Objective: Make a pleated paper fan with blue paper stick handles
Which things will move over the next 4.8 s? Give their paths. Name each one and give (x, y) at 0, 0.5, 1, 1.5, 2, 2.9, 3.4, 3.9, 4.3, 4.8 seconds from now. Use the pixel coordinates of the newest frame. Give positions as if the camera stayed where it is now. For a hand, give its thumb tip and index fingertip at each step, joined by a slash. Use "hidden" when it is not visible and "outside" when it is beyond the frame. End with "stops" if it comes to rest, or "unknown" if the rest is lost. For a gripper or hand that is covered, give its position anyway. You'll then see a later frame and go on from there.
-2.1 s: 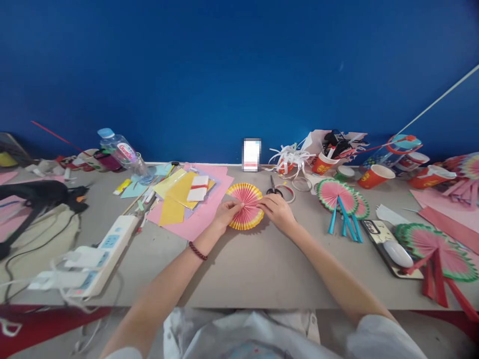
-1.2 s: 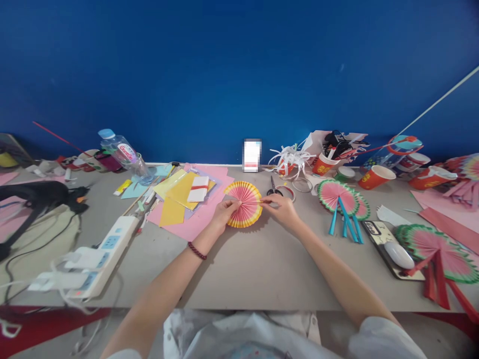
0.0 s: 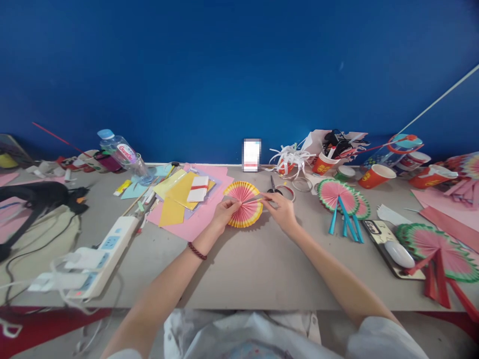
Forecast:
white double-sided tape roll: (285, 193) (285, 193) (285, 193) (285, 193) (285, 193) (285, 192) (287, 190) (288, 184) (267, 188) (258, 203)
right hand: (263, 201)/(260, 195) (264, 200)/(260, 201) (265, 201)/(261, 203) (265, 200)/(262, 201) (268, 198)/(265, 191) (281, 197)/(277, 189) (280, 201)/(281, 201) (288, 187)/(288, 186) (277, 182)/(278, 186) (268, 201)/(267, 202)

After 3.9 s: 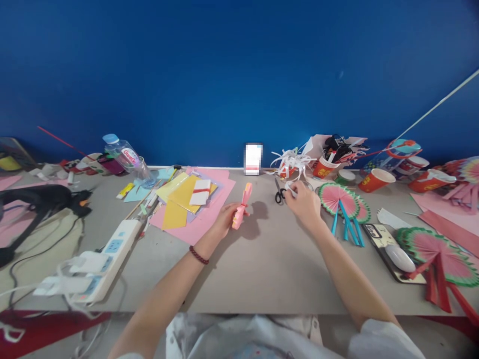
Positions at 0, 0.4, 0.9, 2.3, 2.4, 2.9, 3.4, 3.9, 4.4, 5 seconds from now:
pink and yellow pleated paper fan: (242, 206) (240, 205) (242, 211) (246, 218) (246, 218) (248, 217) (246, 212) stops
white double-sided tape roll: (290, 188) (270, 193) (261, 208) (265, 207) (264, 207) (261, 209) (267, 203) (272, 210) (271, 217) (271, 217)
left hand: (241, 205)/(245, 209) (241, 203)/(243, 209) (244, 205)/(244, 214) (251, 212)/(247, 220) (251, 211)/(248, 220) (250, 208)/(248, 218) (245, 209)/(246, 215) (249, 213)/(250, 204) (259, 219)/(258, 213) (258, 218)/(257, 216)
right hand: (290, 191)/(290, 190) (279, 187)/(280, 191) (271, 205)/(269, 207) (277, 203)/(276, 205) (275, 204)/(275, 206) (272, 212)/(272, 213) (276, 200)/(276, 202) (270, 199)/(270, 203) (263, 201)/(264, 207) (262, 201)/(265, 209)

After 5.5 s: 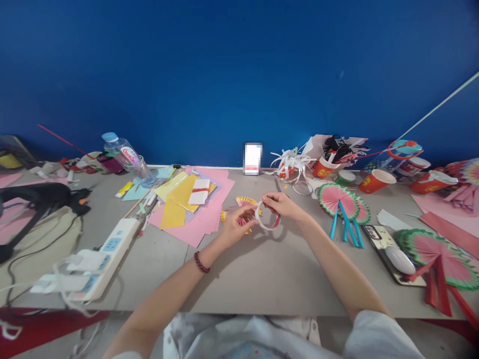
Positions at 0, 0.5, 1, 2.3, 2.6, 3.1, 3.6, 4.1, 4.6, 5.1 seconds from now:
white double-sided tape roll: (269, 215) (268, 215) (268, 215) (268, 216) (268, 215) (273, 220) (275, 223) (279, 216) (278, 214) (270, 213)
left hand: (258, 222)/(256, 207) (260, 223)/(255, 218) (259, 222)/(254, 212) (260, 225)/(254, 219) (259, 222)/(256, 209) (255, 218)/(256, 219) (258, 222)/(259, 225) (249, 215)/(243, 200) (250, 203)/(246, 203) (254, 204)/(257, 199)
right hand: (261, 198)/(264, 207) (259, 199)/(261, 207) (259, 199)/(259, 207) (258, 202)/(258, 208) (260, 199)/(260, 206) (268, 204)/(266, 207) (265, 228)/(265, 224) (272, 221)/(271, 223) (277, 217)/(275, 211) (272, 212)/(264, 210)

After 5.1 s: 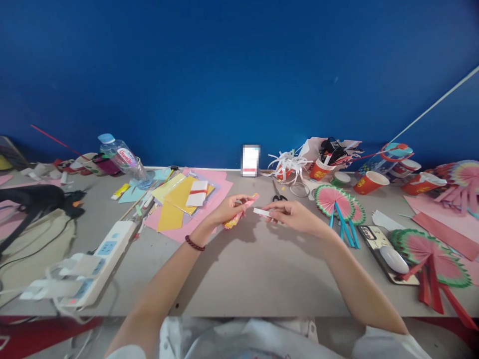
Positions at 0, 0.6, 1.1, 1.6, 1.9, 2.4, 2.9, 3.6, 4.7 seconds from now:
pink and yellow pleated paper fan: (239, 211) (237, 218) stops
left hand: (252, 206)/(255, 201) (249, 220)/(261, 208) (252, 224)/(264, 212) (251, 224)/(263, 215) (251, 224)/(264, 214) (254, 216)/(263, 212) (255, 217)/(263, 214) (251, 215)/(257, 202) (252, 216)/(254, 195)
right hand: (270, 213)/(262, 212) (262, 208)/(261, 211) (257, 211)/(257, 218) stops

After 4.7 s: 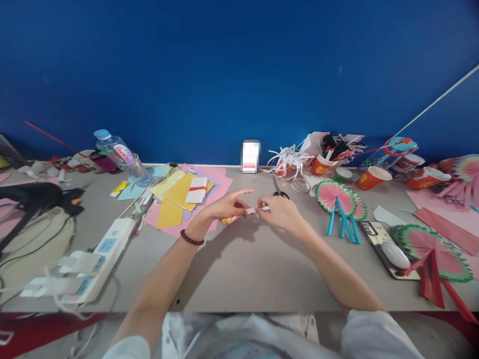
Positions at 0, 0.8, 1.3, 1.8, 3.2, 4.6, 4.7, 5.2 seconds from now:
pink and yellow pleated paper fan: (235, 217) (235, 219) (236, 219) (235, 220) (234, 223) (231, 227) stops
left hand: (252, 212)/(254, 192) (256, 212)/(259, 193) (255, 210)/(254, 192) (253, 212)/(256, 193) (253, 217)/(262, 197) (260, 212)/(263, 210) stops
right hand: (260, 208)/(260, 209) (261, 207)/(260, 208) (261, 207)/(261, 207) (264, 207)/(262, 209) (269, 209)/(266, 213) stops

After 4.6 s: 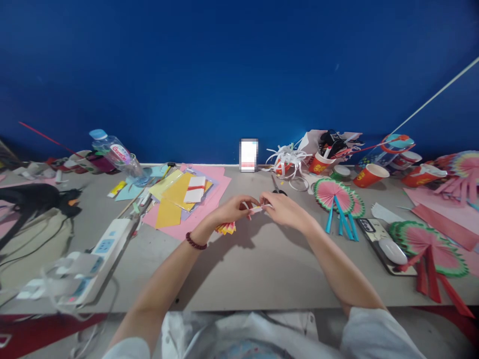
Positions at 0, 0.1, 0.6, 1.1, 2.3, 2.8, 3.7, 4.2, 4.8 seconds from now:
pink and yellow pleated paper fan: (229, 225) (229, 225) (231, 227) (239, 231) (232, 231) (223, 240) (233, 250) (233, 252) (236, 254)
white double-sided tape roll: (265, 207) (266, 206) (265, 206) (267, 202) (262, 201) (253, 207) (256, 209) stops
black-handled scissors: (276, 187) (276, 187) (276, 187) (276, 187) (280, 192) (284, 199) (272, 203) (285, 223) (282, 227)
left hand: (258, 211)/(261, 208) (258, 211)/(262, 207) (261, 211)/(263, 207) (265, 213)/(263, 208) (255, 206)/(257, 202) (243, 212)/(246, 205) (255, 223)/(256, 215) stops
right hand: (266, 206)/(261, 205) (266, 205)/(262, 205) (268, 204)/(261, 205) (267, 203)/(262, 200) (279, 197)/(283, 197) (287, 203)/(281, 208) (267, 204)/(263, 205) (287, 233)/(288, 234) (284, 236)/(292, 237)

